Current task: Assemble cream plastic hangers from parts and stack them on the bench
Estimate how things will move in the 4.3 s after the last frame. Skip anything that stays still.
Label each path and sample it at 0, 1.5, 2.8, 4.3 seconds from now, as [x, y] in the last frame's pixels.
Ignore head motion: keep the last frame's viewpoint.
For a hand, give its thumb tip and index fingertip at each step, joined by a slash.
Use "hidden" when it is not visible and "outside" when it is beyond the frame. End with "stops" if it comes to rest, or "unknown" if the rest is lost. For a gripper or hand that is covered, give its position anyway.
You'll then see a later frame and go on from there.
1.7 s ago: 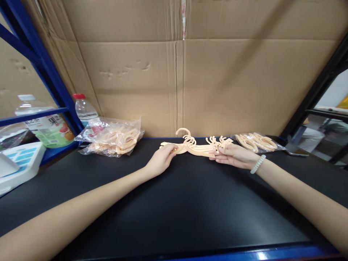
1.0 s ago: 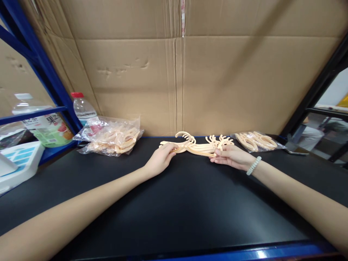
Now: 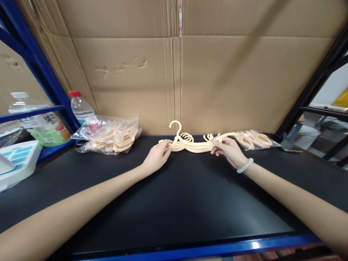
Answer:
cream plastic hanger body: [178, 138] [187, 168] [187, 165] [184, 161]
cream hanger end piece: [222, 137] [241, 174] [237, 164] [237, 164]
left hand: [172, 148]/[174, 144] [170, 175]/[172, 178] [159, 175]/[163, 175] [166, 173]/[165, 173]
right hand: [211, 140]/[213, 144] [240, 175]/[243, 172] [228, 163]/[236, 166] [227, 135]/[229, 143]

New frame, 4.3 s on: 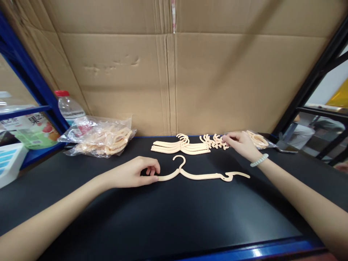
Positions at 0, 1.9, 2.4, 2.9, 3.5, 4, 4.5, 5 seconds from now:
cream plastic hanger body: hidden hidden hidden hidden [180, 145] [181, 142] [177, 148] [175, 150]

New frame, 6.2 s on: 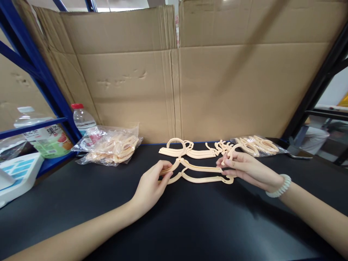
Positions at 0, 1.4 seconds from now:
right hand: [224, 162]/[224, 163] [218, 166]/[224, 167]

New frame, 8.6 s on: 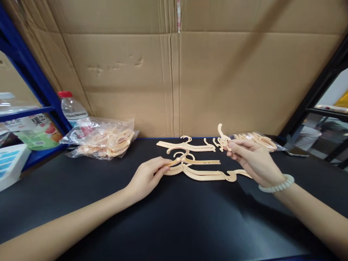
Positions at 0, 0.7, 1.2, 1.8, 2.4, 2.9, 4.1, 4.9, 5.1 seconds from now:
cream plastic hanger body: [182, 159] [181, 158] [183, 159] [180, 155] [173, 149] [181, 163] stops
cream hanger end piece: [235, 175] [235, 175] [235, 175] [235, 175] [235, 175] [235, 175] [235, 175] [243, 177] [242, 179]
cream hanger end piece: [235, 172] [235, 172] [235, 172] [235, 172] [235, 172] [235, 172] [235, 172] [235, 167] [230, 165]
cream hanger end piece: [223, 138] [226, 147] [221, 155] [223, 148] [230, 142] [236, 168] [234, 166] [233, 165] [229, 163]
left hand: [168, 166]/[173, 165] [168, 168]/[172, 171] [168, 168]/[172, 169] [167, 168]/[172, 167] [164, 163]/[166, 159] [162, 170]/[167, 171] [165, 179]/[175, 168] stops
right hand: [228, 145]/[228, 145] [223, 155]/[224, 158] [217, 161]/[223, 162] [213, 162]/[220, 162] [228, 146]/[225, 145] [239, 170]/[238, 169] [209, 180]/[197, 168] [196, 177]/[194, 167] [188, 182]/[188, 167]

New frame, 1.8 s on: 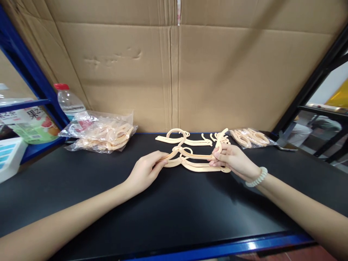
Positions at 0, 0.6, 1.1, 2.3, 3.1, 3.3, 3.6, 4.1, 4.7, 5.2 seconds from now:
cream plastic hanger body: [179, 149] [173, 142] [180, 156] [182, 158] stops
cream hanger end piece: [226, 170] [226, 170] [226, 170] [226, 170] [236, 167] [235, 168] [235, 168] [234, 167] [233, 165] hidden
cream hanger end piece: [231, 165] [231, 165] [231, 165] [231, 165] [230, 159] [226, 158] [224, 156] [233, 159] [228, 158] [229, 157]
cream hanger end piece: [220, 141] [226, 136] [230, 160] [229, 159] [228, 157] [225, 156] [223, 154] [229, 155] [225, 154] [226, 154]
left hand: [167, 161]/[171, 160] [163, 156]/[165, 152] [162, 162]/[166, 163] [164, 171]/[173, 161] [164, 170]/[174, 161] [164, 170]/[173, 161] [163, 170]/[174, 162] [164, 170]/[175, 161] [168, 172]/[176, 160] [168, 171]/[177, 160]
right hand: [210, 154]/[216, 155] [224, 139]/[222, 140] [233, 162]/[233, 161] [206, 172]/[195, 161] [194, 169]/[192, 160] [186, 173]/[186, 160] [187, 172]/[185, 160] [201, 171]/[194, 165] [190, 169]/[185, 159] [194, 173]/[189, 156]

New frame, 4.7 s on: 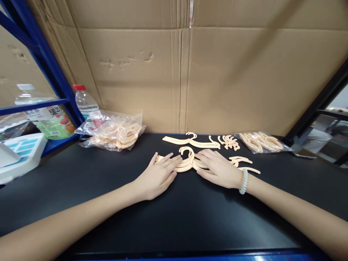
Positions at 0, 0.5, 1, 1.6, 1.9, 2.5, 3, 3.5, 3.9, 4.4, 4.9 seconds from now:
cream plastic hanger body: [190, 142] [190, 142] [190, 142] [190, 142] [190, 142] [190, 142] [190, 142] [191, 142] [191, 141] [187, 128] [198, 150]
cream hanger end piece: [245, 170] hidden hidden [236, 164] stops
left hand: [176, 172]/[184, 161] [175, 171]/[185, 161] [174, 170]/[184, 161] [172, 168]/[181, 161] [170, 167]/[179, 162] [164, 154]/[167, 154] [165, 152]/[170, 149] [173, 142]/[178, 141] [176, 141]/[178, 143] [175, 135]/[176, 136] [181, 166]/[185, 162]
right hand: [198, 171]/[193, 160] [202, 175]/[197, 157] [212, 173]/[206, 165] [216, 163]/[208, 153] [231, 137]/[227, 138] [229, 142]/[224, 144] [225, 146]/[221, 149] [237, 141]/[232, 141] [232, 143]/[226, 142] [229, 142]/[227, 145] [230, 140]/[225, 142]

